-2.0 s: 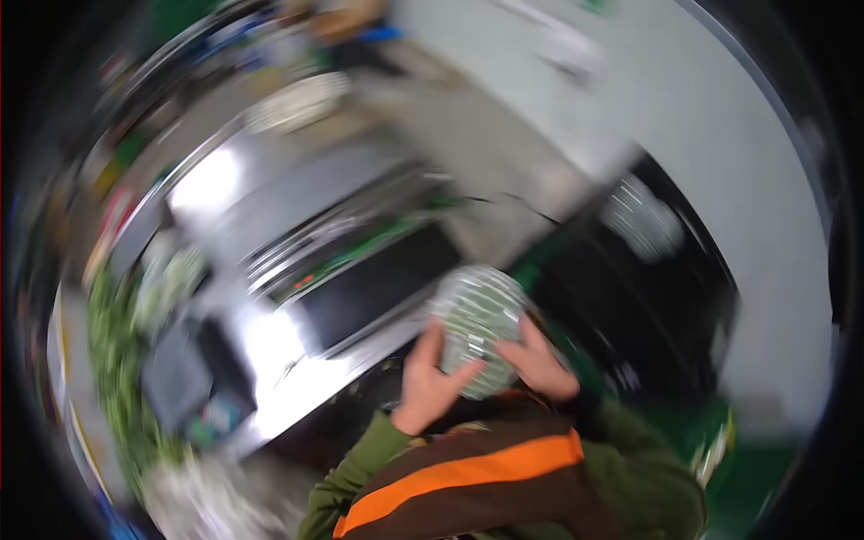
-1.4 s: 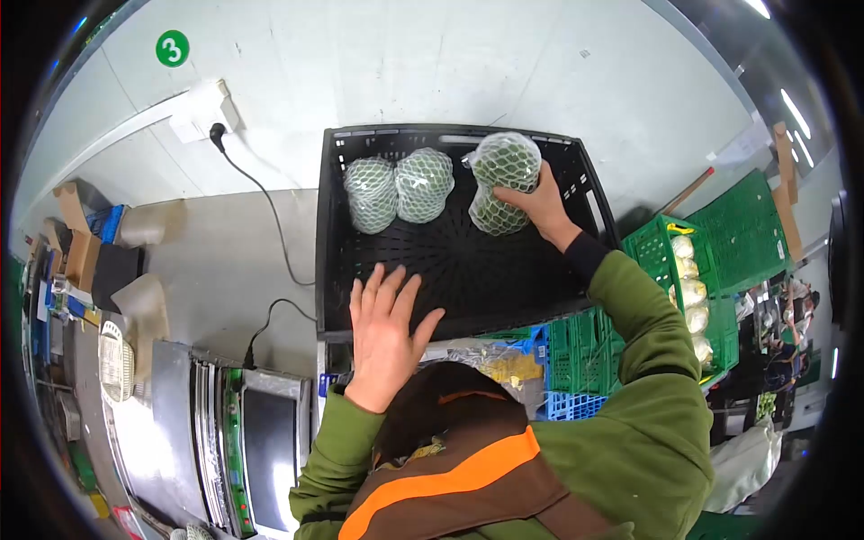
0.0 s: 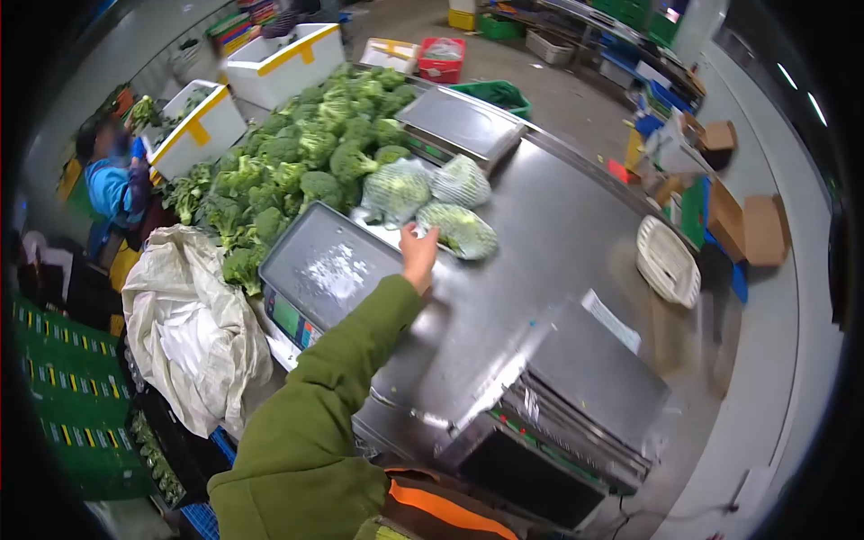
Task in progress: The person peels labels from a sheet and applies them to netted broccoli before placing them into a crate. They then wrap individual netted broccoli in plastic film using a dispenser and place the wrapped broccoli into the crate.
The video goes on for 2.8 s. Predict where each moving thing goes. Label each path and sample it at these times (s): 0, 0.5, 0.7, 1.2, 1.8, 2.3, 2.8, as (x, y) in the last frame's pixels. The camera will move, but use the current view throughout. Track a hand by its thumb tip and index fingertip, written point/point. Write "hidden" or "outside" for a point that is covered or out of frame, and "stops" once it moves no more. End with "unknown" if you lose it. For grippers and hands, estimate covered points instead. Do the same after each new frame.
netted broccoli: (458, 231) (453, 226) (460, 227) (643, 338) (627, 386) stops
clear plastic film: hidden hidden hidden hidden (580, 433) (604, 459) (627, 398)
left hand: (436, 227)/(413, 225) (436, 214)/(438, 216) (445, 213)/(451, 215) (655, 290)/(649, 284) (530, 357)/(535, 347) (555, 447)/(556, 443) (608, 359)/(641, 357)
right hand: (711, 539)/(718, 535) (474, 251)/(481, 223) (477, 254)/(487, 225) (637, 377)/(657, 360) (639, 473)/(647, 469) (641, 483)/(639, 482) (654, 391)/(666, 367)

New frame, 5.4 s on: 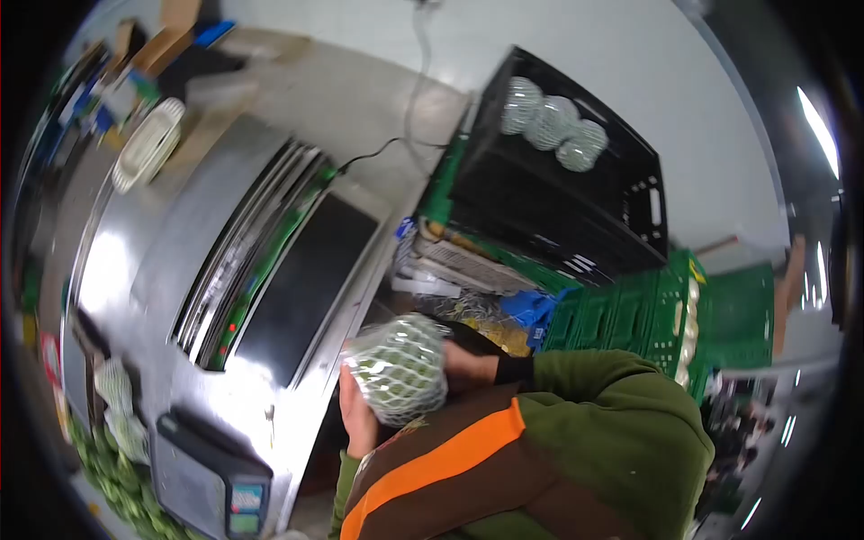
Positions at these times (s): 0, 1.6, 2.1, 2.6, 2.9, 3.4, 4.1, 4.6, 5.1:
netted broccoli: (397, 369) hidden hidden hidden hidden hidden (607, 163) stops
netted broccoli: (128, 435) (128, 435) (128, 435) (126, 430) (130, 431) (92, 330) (176, 231) stops
clear plastic film: hidden hidden hidden hidden hidden hidden (232, 256) (216, 273) (164, 232)

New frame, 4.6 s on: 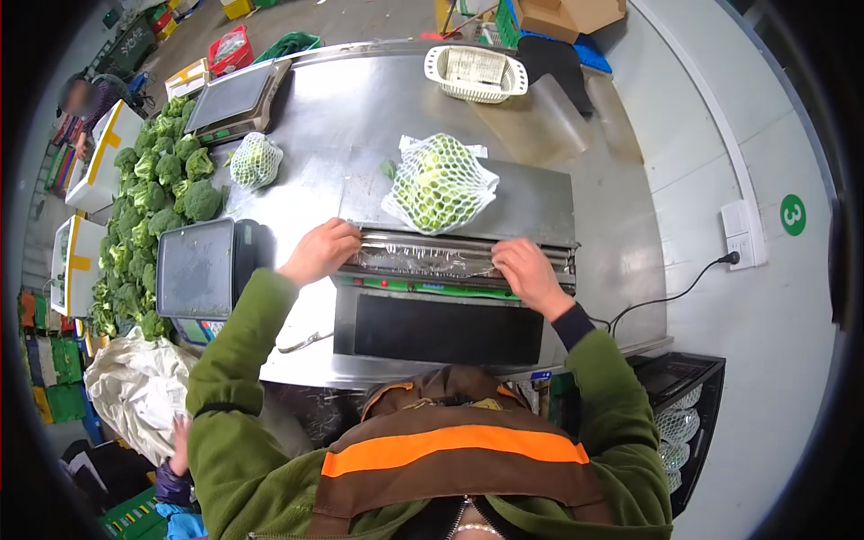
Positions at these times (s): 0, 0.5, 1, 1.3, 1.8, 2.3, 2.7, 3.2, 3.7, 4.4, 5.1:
netted broccoli: (439, 182) (439, 182) (449, 254) (443, 386) (439, 387) (434, 399) (439, 428) (455, 438) (650, 497) (681, 519) (668, 506)
clear plastic film: (429, 256) (430, 170) (448, 261) (445, 341) (438, 357) (438, 359) (439, 398) hidden hidden hidden hidden
left hand: (352, 254)/(358, 246) (367, 128)/(369, 122) (407, 274)/(428, 237) (415, 360)/(412, 388) (365, 362)/(369, 379) (430, 398)/(434, 383) (432, 412)/(444, 395) (476, 440)/(488, 402) (652, 518)/(667, 471) (648, 490)/(649, 498) (656, 482)/(655, 493)
right hand: (503, 267)/(502, 262) (486, 127)/(484, 115) (483, 273)/(474, 227) (481, 385)/(455, 408) (516, 389)/(513, 401) (449, 394)/(434, 389) (511, 409)/(506, 401) (509, 440)/(488, 424) (649, 513)/(645, 497) (667, 516)/(676, 539) (646, 507)/(662, 523)

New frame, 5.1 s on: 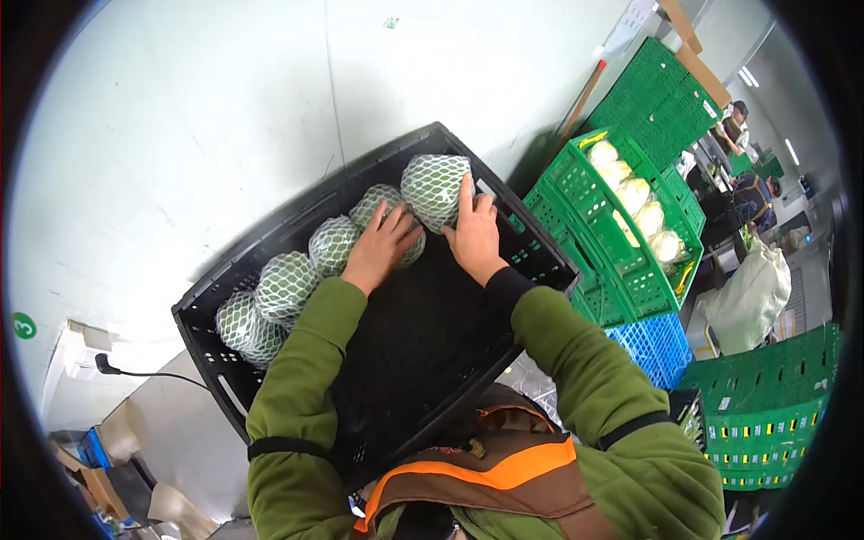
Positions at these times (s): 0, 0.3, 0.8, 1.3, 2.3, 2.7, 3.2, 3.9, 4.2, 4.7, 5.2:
netted broccoli: (385, 220) (384, 222) (380, 220) (367, 227) hidden hidden (359, 344) stops
netted broccoli: (436, 190) (432, 190) (423, 194) (417, 189) hidden hidden hidden (409, 258) stops
left hand: (399, 246)/(419, 226) (403, 243)/(419, 223) (403, 248)/(414, 226) (414, 269)/(407, 258) outside outside outside outside outside outside outside
right hand: (449, 231)/(473, 177) (438, 230)/(470, 177) (440, 212)/(454, 167) (432, 215)/(443, 166) unknown

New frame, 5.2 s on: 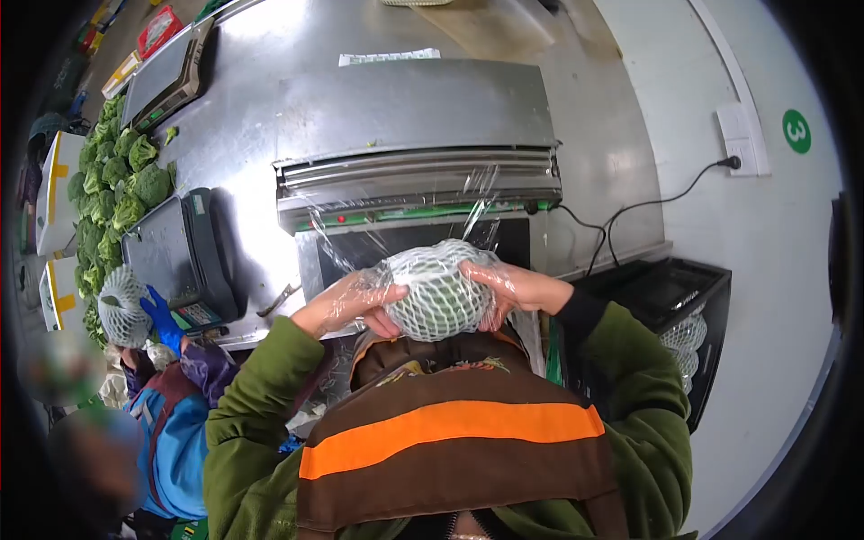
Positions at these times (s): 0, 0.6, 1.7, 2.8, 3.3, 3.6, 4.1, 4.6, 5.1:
netted broccoli: (436, 289) (435, 288) (400, 365) (440, 342) (567, 233) (631, 169) (611, 175) (592, 181) (592, 181)
netted broccoli: hidden (248, 171) (248, 171) (248, 171) (248, 171) (248, 171) (248, 171) (230, 162) (276, 74)
clear plastic film: (423, 256) (421, 250) (394, 331) hidden hidden hidden (410, 190) stops
left hand: (398, 281)/(399, 288) (348, 287)/(352, 300) (376, 316)/(401, 301) (437, 276)/(451, 277) (560, 217)/(548, 182) (470, 202)/(465, 184) (239, 220)/(235, 220) (217, 181)/(219, 175) (256, 104)/(257, 94)
right hand: (470, 261)/(459, 277) (505, 251)/(512, 263) (369, 274)/(364, 271) (477, 366)/(457, 306) (610, 263)/(594, 228) (640, 190)/(638, 177) (578, 110)/(593, 104) (253, 129)/(249, 118) (360, 84)/(363, 71)

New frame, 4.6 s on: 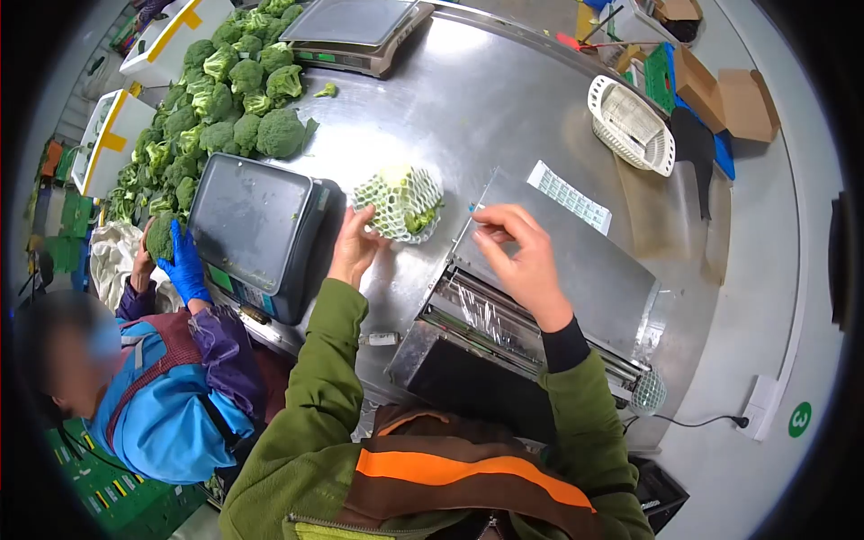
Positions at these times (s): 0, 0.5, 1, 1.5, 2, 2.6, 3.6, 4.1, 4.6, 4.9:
netted broccoli: (400, 204) (554, 223) (588, 291) (589, 288) (589, 288) (569, 352) (503, 406) (461, 489) (468, 488) (495, 461)
clear plastic film: (506, 324) (506, 324) (506, 324) (517, 310) (574, 275) (529, 329) (498, 357) hidden hidden hidden
left hand: (370, 208)/(370, 196) (522, 241)/(512, 208) (568, 328)/(555, 284) (458, 301)/(464, 296) (581, 243)/(575, 235) (531, 391)/(566, 330) (478, 394)/(473, 389) (489, 453)/(479, 456) (495, 462)/(497, 461) (471, 427)/(471, 439)
right hand: (482, 238)/(484, 220) (604, 297)/(615, 289) (597, 318)/(629, 271) (608, 377)/(616, 373) (707, 330)/(703, 326) (595, 399)/(612, 357) (541, 407)/(547, 402) (503, 537)/(521, 532) (465, 459)/(468, 448) (497, 484)/(492, 440)

